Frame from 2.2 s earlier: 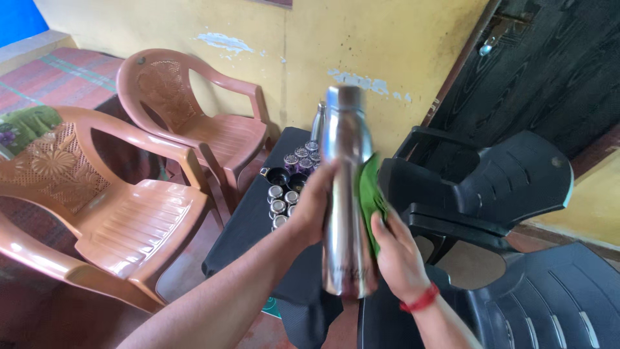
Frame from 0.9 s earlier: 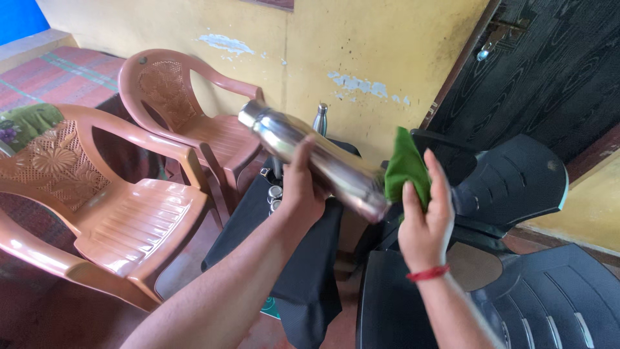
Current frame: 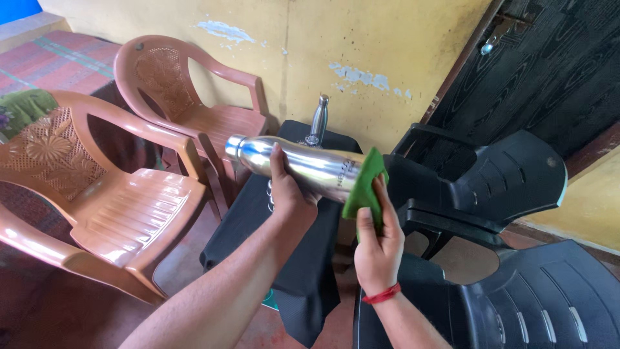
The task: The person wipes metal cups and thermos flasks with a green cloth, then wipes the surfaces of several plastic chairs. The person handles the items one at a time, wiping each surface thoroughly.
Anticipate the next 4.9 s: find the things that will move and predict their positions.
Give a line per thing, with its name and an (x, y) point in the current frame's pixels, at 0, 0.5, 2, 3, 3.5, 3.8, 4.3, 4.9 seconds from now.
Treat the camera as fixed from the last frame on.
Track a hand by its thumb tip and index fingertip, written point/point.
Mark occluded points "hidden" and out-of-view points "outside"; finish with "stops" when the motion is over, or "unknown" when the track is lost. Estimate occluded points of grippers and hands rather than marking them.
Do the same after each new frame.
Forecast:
large steel thermos flask: (298, 168) (310, 164) (281, 229) (280, 236) (265, 252) stops
plain green cloth: (366, 189) (376, 200) (295, 244) (281, 245) (289, 252) (305, 241) (268, 223) (192, 221)
left hand: (274, 148)/(297, 150) (307, 158)/(293, 151) (259, 249)/(259, 223) (244, 232)/(248, 219) (247, 233)/(253, 221) (257, 211)/(259, 202) (263, 221)/(268, 212) (175, 207)/(180, 205)
right hand: (362, 208)/(377, 178) (388, 188)/(345, 198) (284, 234)/(289, 207) (273, 235)/(285, 206) (282, 243)/(300, 207) (295, 234)/(313, 216) (260, 226)/(267, 201) (199, 207)/(196, 206)

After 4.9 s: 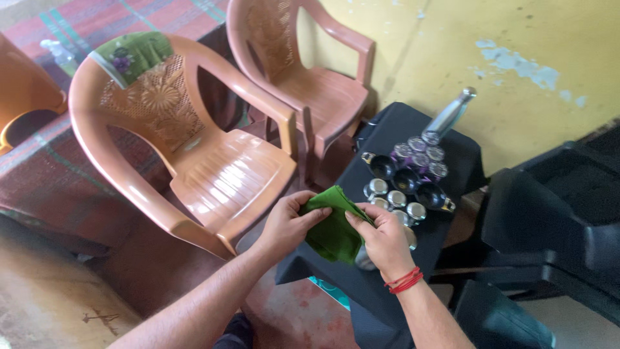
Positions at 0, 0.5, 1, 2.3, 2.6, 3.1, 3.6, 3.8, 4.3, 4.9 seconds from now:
plain green cloth: (334, 225) (231, 156) (126, 100) outside outside outside outside outside hidden hidden
green cloth with purple flowers: (133, 55) (133, 55) (133, 55) (133, 55) (127, 71) (112, 71) (156, 128) (157, 121) (148, 121) (179, 200)
left hand: (328, 211)/(329, 207) (202, 135)/(205, 139) (82, 85)/(82, 87) (77, 70)/(72, 64) (94, 92)/(109, 79) (100, 89)/(112, 88) (123, 85)/(127, 79) (124, 84)/(127, 76) (136, 127)/(133, 127) (178, 219)/(177, 225)
right hand: (350, 214)/(343, 209) (252, 149)/(248, 148) (142, 80)/(142, 84) (136, 83)/(151, 79) (188, 119)/(202, 115) (189, 136)/(202, 129) (137, 106)/(149, 95) (158, 101)/(164, 100) (154, 122)/(149, 118) (205, 228)/(199, 222)

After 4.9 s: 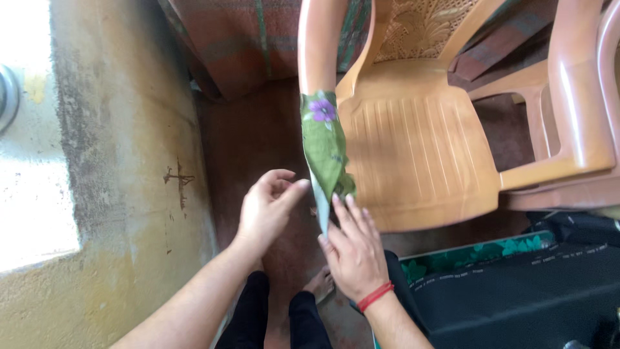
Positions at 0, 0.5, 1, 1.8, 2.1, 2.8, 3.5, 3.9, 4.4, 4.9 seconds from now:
green cloth with purple flowers: (325, 150) (320, 147) (323, 131) (307, 150) (309, 123) (299, 113) outside outside outside (542, 9)
left hand: (303, 185)/(294, 181) (269, 165)/(270, 161) (277, 146)/(282, 149) (286, 142)/(300, 144) (279, 105)/(291, 112) (259, 24)/(285, 52) outside/(324, 17) outside outside outside
right hand: (324, 239)/(323, 217) (295, 215)/(297, 184) (305, 161)/(307, 117) (305, 172)/(305, 140) (310, 136)/(301, 102) (305, 127)/(292, 96) outside outside outside (520, 12)/outside

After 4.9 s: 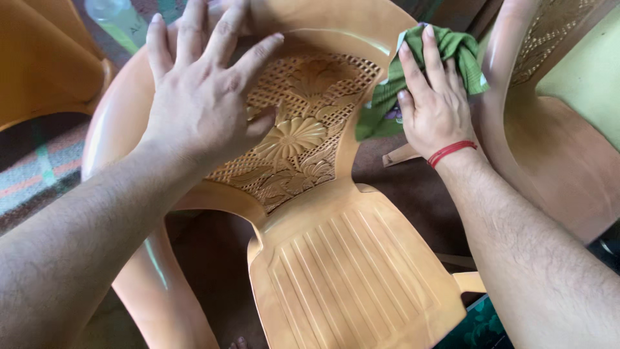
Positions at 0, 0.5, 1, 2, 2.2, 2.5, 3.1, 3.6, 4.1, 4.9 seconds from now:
green cloth with purple flowers: (426, 76) (422, 112) (453, 162) (500, 286) (502, 315) outside outside outside outside (559, 219)
left hand: (271, 118)/(274, 38) (294, 122)/(311, 46) (303, 113)/(313, 47) (276, 135)/(288, 69) (314, 219)/(313, 163) outside outside outside outside (581, 112)/(563, 109)
right hand: (401, 94)/(399, 43) (415, 138)/(401, 107) (442, 201)/(435, 173) (496, 332)/(504, 322) outside/(508, 348) outside outside outside outside outside

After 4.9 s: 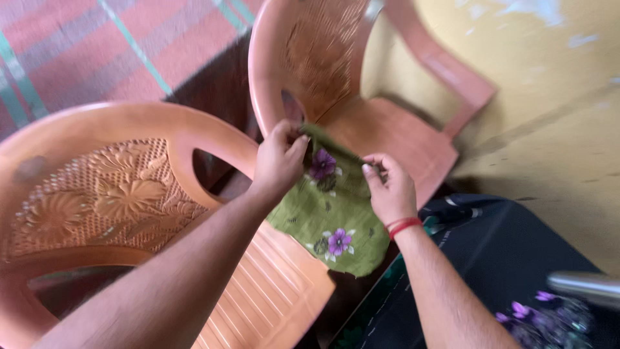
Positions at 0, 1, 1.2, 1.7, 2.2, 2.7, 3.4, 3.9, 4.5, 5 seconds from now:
green cloth with purple flowers: (329, 206) (324, 194) (323, 197) (327, 198) (312, 174) (338, 197) (292, 122) (287, 50) outside outside
left hand: (304, 135)/(300, 133) (282, 167)/(293, 137) (278, 168)/(291, 137) (280, 168)/(290, 137) (284, 169)/(287, 137) (280, 169)/(285, 138) (267, 54)/(255, 34) (269, 63)/(258, 36) (271, 62)/(261, 37) outside
right hand: (366, 167)/(367, 161) (320, 166)/(323, 145) (326, 176)/(326, 155) (343, 205)/(339, 177) (325, 167)/(325, 154) (352, 199)/(355, 184) (289, 135)/(291, 100) (270, 64)/(276, 21) (289, 25)/outside outside

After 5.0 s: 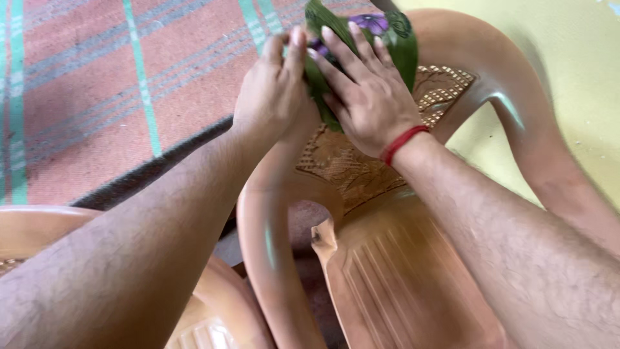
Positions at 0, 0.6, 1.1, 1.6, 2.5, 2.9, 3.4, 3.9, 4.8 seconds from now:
green cloth with purple flowers: (358, 58) (398, 45) (440, 86) (507, 127) (592, 240) (596, 318) (397, 246) (393, 247) (431, 264)
left hand: (298, 48)/(286, 37) (321, 71)/(315, 30) (317, 81)/(315, 39) (309, 76)/(308, 39) (321, 70)/(316, 35) (313, 152)/(320, 97) (330, 271)/(326, 242) (319, 259)/(320, 242) (320, 261)/(325, 237)
right hand: (330, 96)/(315, 51) (413, 45)/(413, 5) (444, 53)/(455, 7) (496, 148)/(522, 106) (609, 276)/(613, 240) (614, 327)/outside (411, 271)/(418, 241) (357, 259)/(372, 235) (463, 264)/(467, 261)

